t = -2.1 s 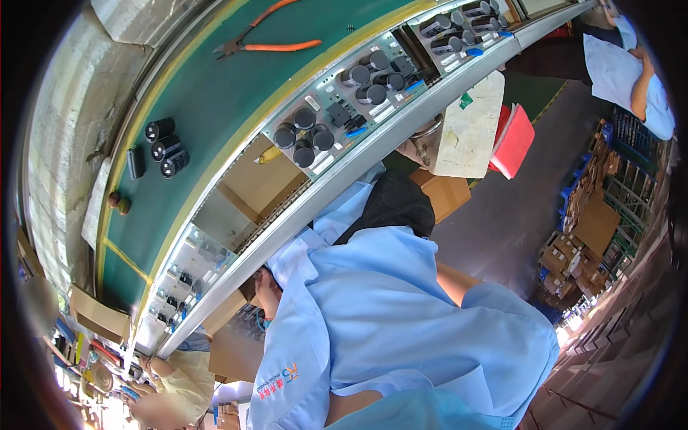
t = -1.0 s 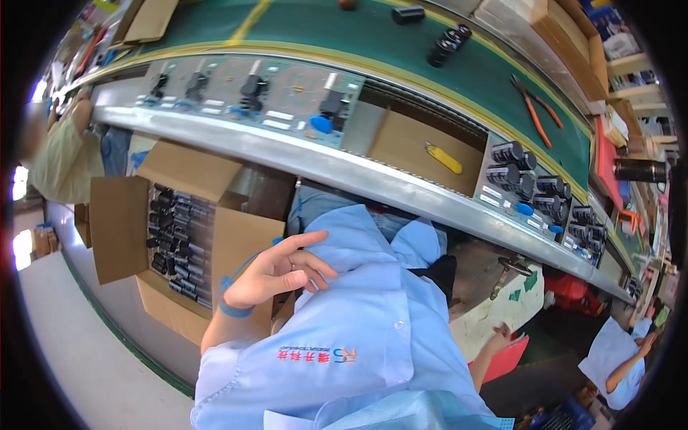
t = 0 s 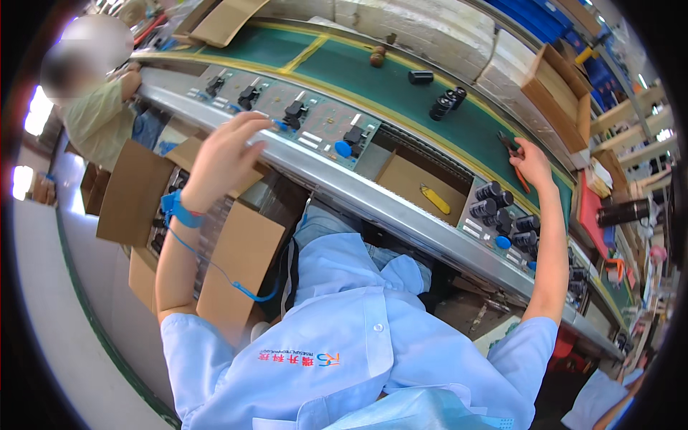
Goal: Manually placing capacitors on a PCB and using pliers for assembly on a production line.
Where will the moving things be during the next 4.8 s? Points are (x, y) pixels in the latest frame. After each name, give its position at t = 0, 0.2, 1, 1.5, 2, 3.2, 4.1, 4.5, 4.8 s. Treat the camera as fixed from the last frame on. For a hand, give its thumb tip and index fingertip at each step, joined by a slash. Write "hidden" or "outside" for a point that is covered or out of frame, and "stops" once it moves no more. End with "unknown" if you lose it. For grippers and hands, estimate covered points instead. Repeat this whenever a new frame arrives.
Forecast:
black cylindrical capacitor: (441, 107) (441, 107) (453, 110) (441, 108) (368, 83) (329, 111) (388, 136) (386, 131) (386, 131)
black cylindrical capacitor: hidden hidden hidden hidden hidden (301, 179) (355, 195) (372, 196) (426, 139)
black cylindrical capacitor: hidden hidden hidden hidden hidden (278, 184) (327, 199) (346, 204) (350, 209)
left hand: (262, 145)/(270, 126) (381, 115)/(401, 99) (194, 176)/(178, 169) (203, 191)/(191, 177) (191, 187)/(177, 194) (293, 187)/(295, 165) (352, 210)/(350, 182) (371, 214)/(364, 173) (368, 215)/(368, 183)
right hand: (515, 160)/(517, 141) (499, 127)/(499, 110) (451, 117)/(460, 102) (448, 98)/(447, 92) (377, 90)/(372, 83) (335, 113)/(334, 103) (393, 141)/(391, 130) (377, 181)/(389, 152) (423, 154)/(415, 137)

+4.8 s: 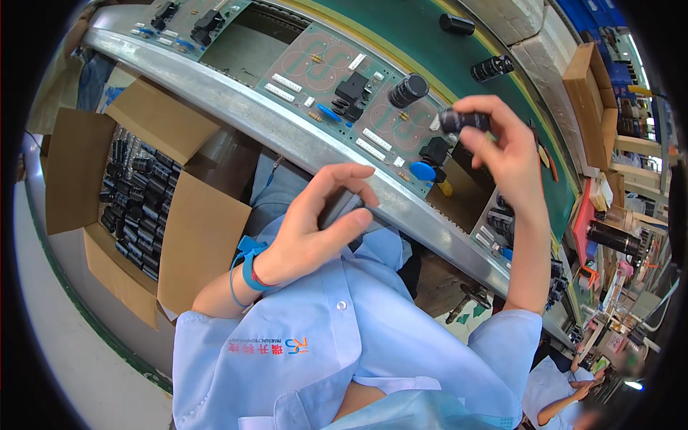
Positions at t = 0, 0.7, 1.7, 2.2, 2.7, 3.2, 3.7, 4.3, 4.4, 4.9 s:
black cylindrical capacitor: (464, 121) (438, 118) (445, 114) stops
black cylindrical capacitor: (340, 209) (345, 206) (409, 169) (503, 120) (423, 120) (406, 124) (400, 124) (392, 123) (392, 125) (438, 152)
black cylindrical capacitor: hidden hidden hidden hidden hidden hidden (299, 175) (338, 186) (333, 185) (374, 181)
black cylindrical capacitor: hidden hidden hidden hidden hidden hidden (257, 191) (292, 193) (288, 195) (331, 189)
left hand: (365, 221)/(370, 172) (356, 237)/(362, 170) (380, 158)/(390, 155) (141, 226)/(131, 196) (133, 204)/(135, 177) (126, 185)/(122, 182) (297, 212)/(293, 160) (336, 222)/(333, 170) (335, 221)/(330, 169) (372, 220)/(359, 153)
right hand: (455, 142)/(451, 116) (438, 126)/(444, 101) (442, 199)/(463, 113) (541, 138)/(491, 91) (424, 133)/(420, 106) (401, 136)/(415, 110) (401, 137)/(409, 109) (392, 131)/(404, 115) (394, 132)/(406, 113) (449, 173)/(463, 131)

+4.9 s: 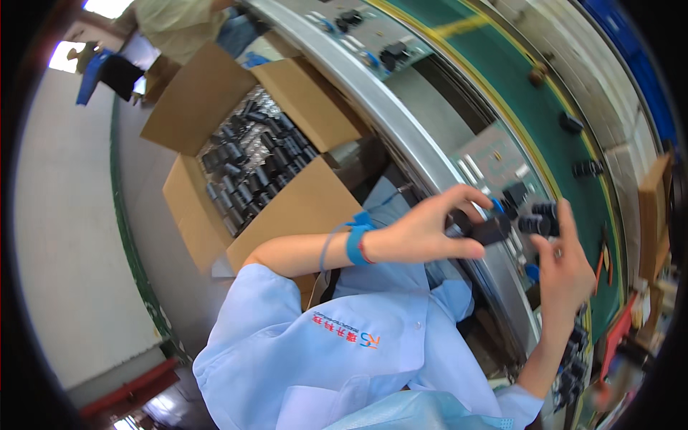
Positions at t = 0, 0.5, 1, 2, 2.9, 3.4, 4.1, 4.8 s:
black cylindrical capacitor: (490, 230) (553, 263) (566, 272) (543, 254) (543, 244) (557, 281) hidden hidden
black cylindrical capacitor: (457, 224) (489, 258) (469, 257) (450, 224) (476, 238) (483, 225) (579, 207) (540, 182)
left hand: (479, 259)/(486, 205) (491, 291)/(522, 239) (464, 288)/(491, 257) (449, 248)/(454, 215) (470, 253)/(476, 220) (472, 201)/(486, 221) (248, 147)/(226, 138) (249, 136)/(245, 124)
right hand: (538, 246)/(558, 216) (545, 271)/(550, 242) (558, 276)/(576, 261) (544, 263)/(556, 249) (532, 255)/(548, 246) (553, 289)/(570, 271) (574, 214)/(575, 203) (539, 193)/(548, 171)

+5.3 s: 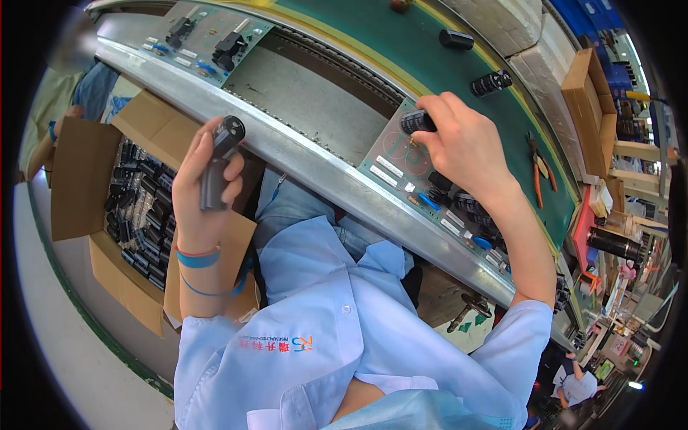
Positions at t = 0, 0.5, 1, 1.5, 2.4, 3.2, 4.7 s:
black cylindrical capacitor: (419, 121) (424, 125) (429, 129) (434, 133) stops
black cylindrical capacitor: (226, 137) (435, 162) (440, 138) (495, 154) (466, 144) (453, 152) (460, 152)
black cylindrical capacitor: (214, 186) (371, 215) (373, 192) (364, 282) (350, 248) (352, 222) (433, 220)
left hand: (192, 137)/(223, 120) (413, 127)/(438, 136) (431, 110)/(439, 123) (380, 288)/(399, 244) (357, 284)/(373, 217) (357, 254)/(367, 204) (409, 208)/(412, 184)
right hand: (423, 133)/(427, 113) (418, 137)/(419, 111) (448, 165)/(454, 88) (477, 160)/(476, 134) (471, 159)/(471, 134) (462, 165)/(464, 142) (411, 235)/(418, 185)

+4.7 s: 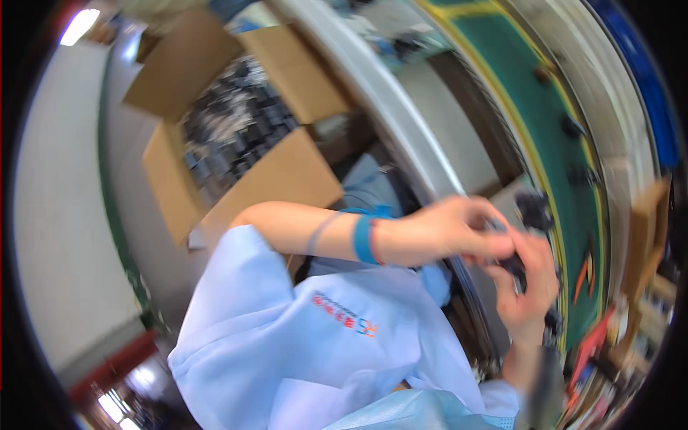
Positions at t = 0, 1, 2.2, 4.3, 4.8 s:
black cylindrical capacitor: (512, 263) (526, 219) (503, 225) stops
black cylindrical capacitor: hidden hidden (400, 212) (520, 249) (519, 243)
black cylindrical capacitor: hidden hidden (377, 191) (429, 224) (429, 215)
left hand: (503, 244)/(503, 229) (269, 95)/(251, 83) (389, 214)/(391, 183) (425, 251)/(448, 210) (427, 243)/(444, 203)
right hand: (489, 268)/(517, 229) (536, 241)/(542, 222) (513, 232)/(523, 213) (520, 256)/(537, 244) (517, 249)/(534, 239)

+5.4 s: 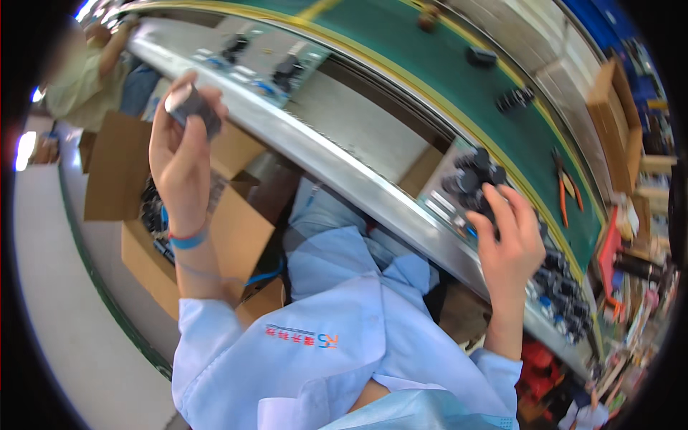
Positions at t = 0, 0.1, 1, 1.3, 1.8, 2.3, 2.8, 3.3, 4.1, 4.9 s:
black cylindrical capacitor: (480, 201) (481, 203) (522, 246) (530, 256) hidden hidden hidden hidden hidden hidden
black cylindrical capacitor: (193, 111) (163, 92) (160, 68) (175, 61) (269, 102) (344, 163) (395, 227) (419, 246) (407, 237) (465, 269)
black cylindrical capacitor: (480, 57) (480, 57) (480, 57) (480, 57) (480, 57) (471, 51) (525, 111) (507, 183) (496, 187) (497, 188)
green circuit board: (478, 215) (478, 215) (532, 246) (553, 275) (572, 297) (572, 297) (572, 297) (572, 297) (572, 297) hidden
green circuit board: (263, 59) (263, 59) (231, 59) (248, 60) (389, 134) (459, 188) stops
left hand: (200, 119)/(198, 78) (166, 92)/(161, 63) (169, 65)/(173, 56) (179, 54)/(182, 55) (275, 103)/(275, 89) (362, 179)/(361, 148) (400, 260)/(416, 207) (416, 275)/(430, 227) (406, 268)/(417, 223) (463, 300)/(480, 236)
right hand: (474, 214)/(485, 189) (465, 221)/(477, 194) (456, 232)/(457, 222) (485, 250)/(486, 242) (539, 288)/(538, 279) (505, 74)/(481, 41) (519, 98)/(522, 96) (511, 195)/(517, 170) (495, 198)/(507, 177) (500, 189)/(506, 168)

